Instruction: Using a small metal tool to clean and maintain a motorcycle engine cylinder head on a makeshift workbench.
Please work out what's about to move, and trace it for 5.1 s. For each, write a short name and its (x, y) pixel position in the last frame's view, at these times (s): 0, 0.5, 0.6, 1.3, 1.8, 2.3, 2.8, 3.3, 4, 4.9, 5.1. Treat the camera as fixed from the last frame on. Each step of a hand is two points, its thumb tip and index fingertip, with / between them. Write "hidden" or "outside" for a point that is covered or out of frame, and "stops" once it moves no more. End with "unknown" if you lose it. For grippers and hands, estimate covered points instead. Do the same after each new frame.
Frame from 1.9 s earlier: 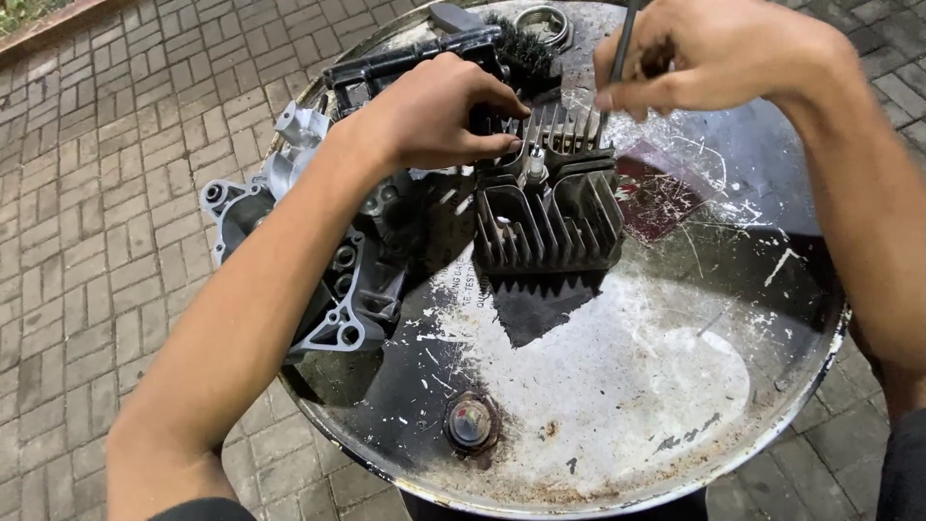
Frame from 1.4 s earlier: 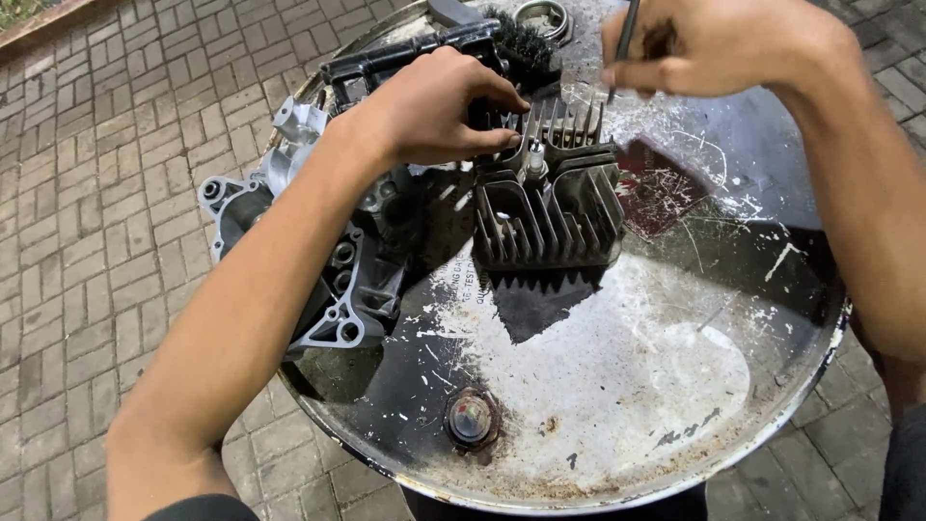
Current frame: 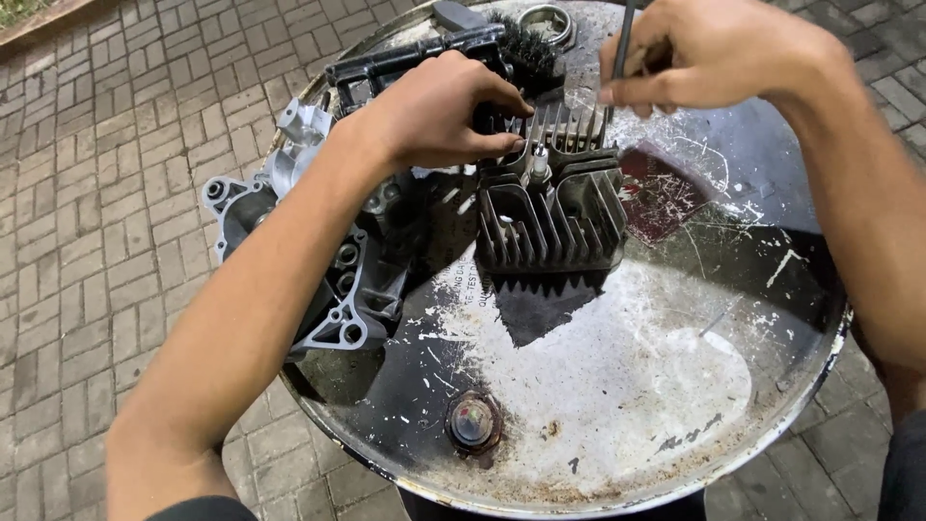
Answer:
right hand: (603, 104)/(644, 112) (603, 102)/(623, 104) (601, 118)/(643, 126) (605, 105)/(646, 114) (602, 106)/(626, 109) (603, 99)/(631, 97) (602, 111)/(629, 117) (597, 123)/(617, 122) (602, 99)/(655, 101) (602, 121)/(629, 121) (604, 111)/(632, 117)

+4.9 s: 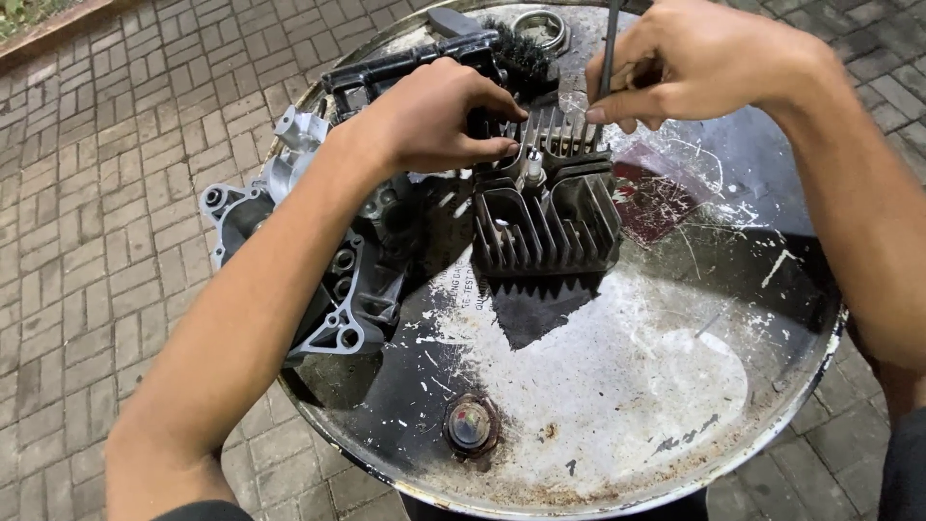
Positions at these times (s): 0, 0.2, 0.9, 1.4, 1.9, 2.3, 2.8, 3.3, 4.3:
thin dark metal scraping tool: (605, 78) (606, 75) (605, 68) (605, 66) (616, 10) (586, 33) (590, 35) (572, 38) (549, 78)
left hand: (513, 149)/(522, 117) (515, 150)/(522, 117) (513, 149)/(524, 114) (513, 151)/(524, 117) (494, 101)/(501, 96) (487, 121)/(490, 109) (480, 131)/(485, 123) stops
right hand: (594, 124)/(621, 123) (595, 113)/(624, 119) (594, 103)/(642, 109) (592, 103)/(624, 108) (591, 32)/(607, 24) (556, 60)/(565, 46) (562, 57)/(561, 51) (554, 53)/(558, 47) (544, 101)/(528, 101)

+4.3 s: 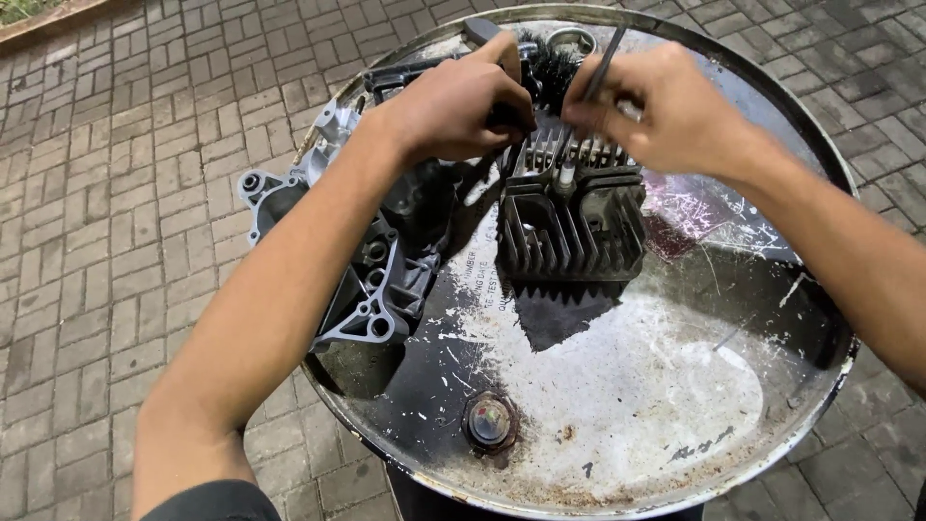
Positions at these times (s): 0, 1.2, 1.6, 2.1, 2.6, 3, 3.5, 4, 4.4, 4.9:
thin dark metal scraping tool: (590, 93) (577, 119) (577, 106) (574, 127) (585, 107) (582, 119) (588, 103) stops
right hand: (583, 114)/(568, 113) (575, 130)/(555, 132) (564, 130)/(559, 128) (561, 141)/(553, 138) (566, 119)/(565, 113) (571, 133)/(560, 136) (572, 115)/(568, 115) (570, 122)/(565, 123) stops

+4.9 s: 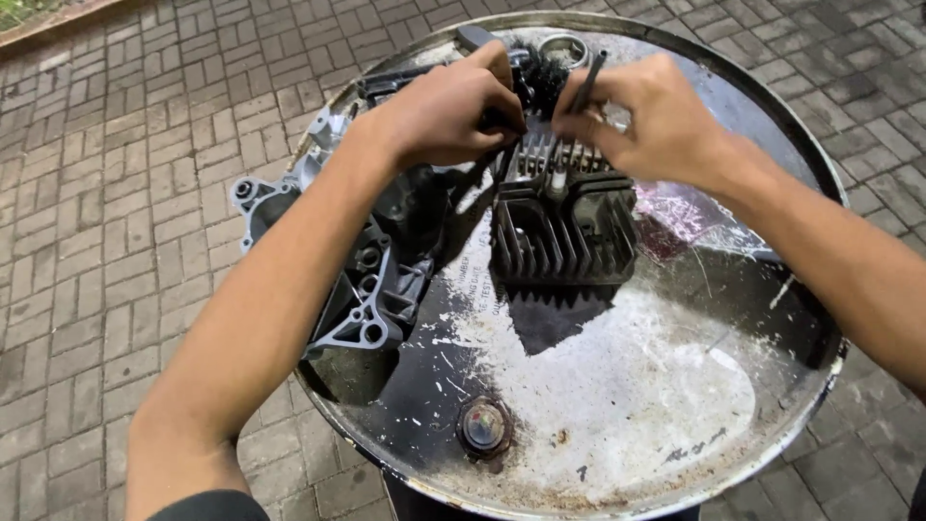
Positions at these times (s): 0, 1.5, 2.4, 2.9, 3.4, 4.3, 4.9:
thin dark metal scraping tool: (576, 109) (585, 90) (577, 107) (583, 100) (583, 115) (579, 119) (607, 62)
right hand: (558, 127)/(555, 126) (562, 99)/(567, 102) (576, 115)/(560, 120) (564, 110)/(565, 108) (565, 132)/(557, 135) (564, 139)/(554, 141) (582, 70)/(594, 78)

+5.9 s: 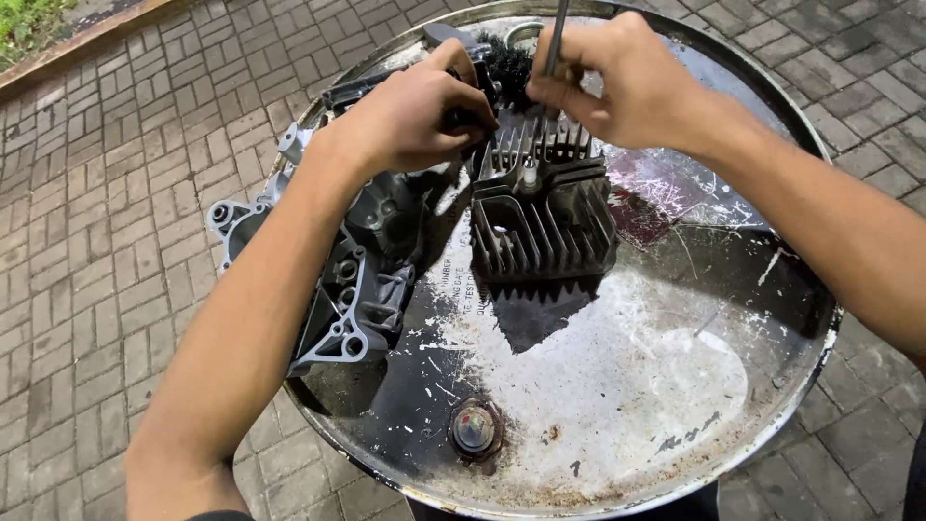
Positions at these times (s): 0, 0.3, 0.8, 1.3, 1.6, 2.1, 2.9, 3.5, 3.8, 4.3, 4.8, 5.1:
thin dark metal scraping tool: (550, 69) (558, 57) (554, 63) (552, 88) (555, 80) (556, 108) (559, 83) (558, 80) (557, 75) (544, 89) (552, 99) (543, 109)
right hand: (532, 89)/(546, 97) (535, 67)/(559, 73) (532, 81)/(560, 87) (524, 113)/(549, 114) (524, 99)/(550, 97) (524, 131)/(545, 135) (533, 111)/(540, 108) (542, 93)/(547, 102) (534, 93)/(537, 99) (533, 93)/(530, 95) (544, 106)/(548, 107) (530, 126)/(532, 132)

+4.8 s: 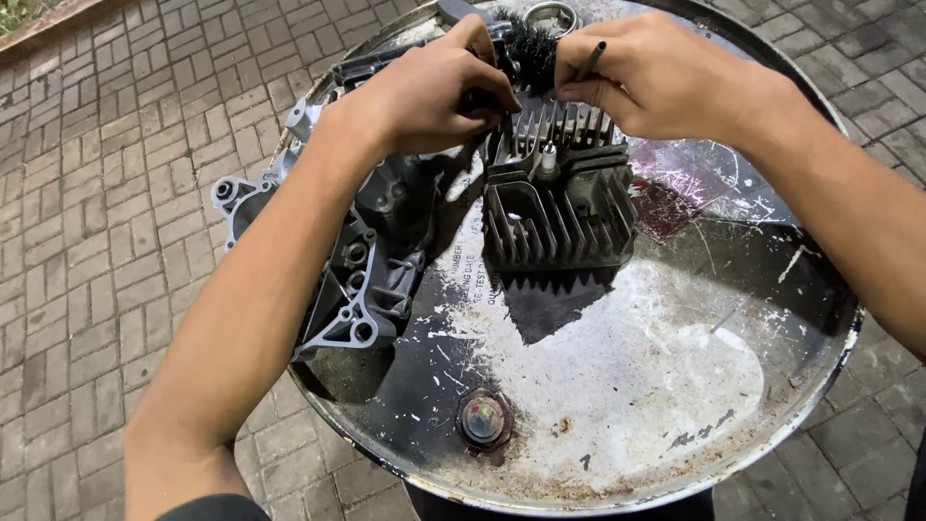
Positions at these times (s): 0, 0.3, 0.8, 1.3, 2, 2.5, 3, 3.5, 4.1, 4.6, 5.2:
thin dark metal scraping tool: (577, 81) (568, 91) (567, 78) (567, 85) (564, 98) (568, 76) (569, 90) (578, 65) (575, 70) (569, 80) (567, 83)
right hand: (568, 88)/(573, 89) (553, 108)/(555, 115) (565, 95)/(549, 101) (559, 107)/(543, 111) (563, 122)/(541, 126) (553, 91)/(550, 90) (539, 109)/(562, 113) (547, 79)/(569, 77) (550, 84)/(560, 84) (541, 110)/(542, 109) (546, 107)/(541, 115)

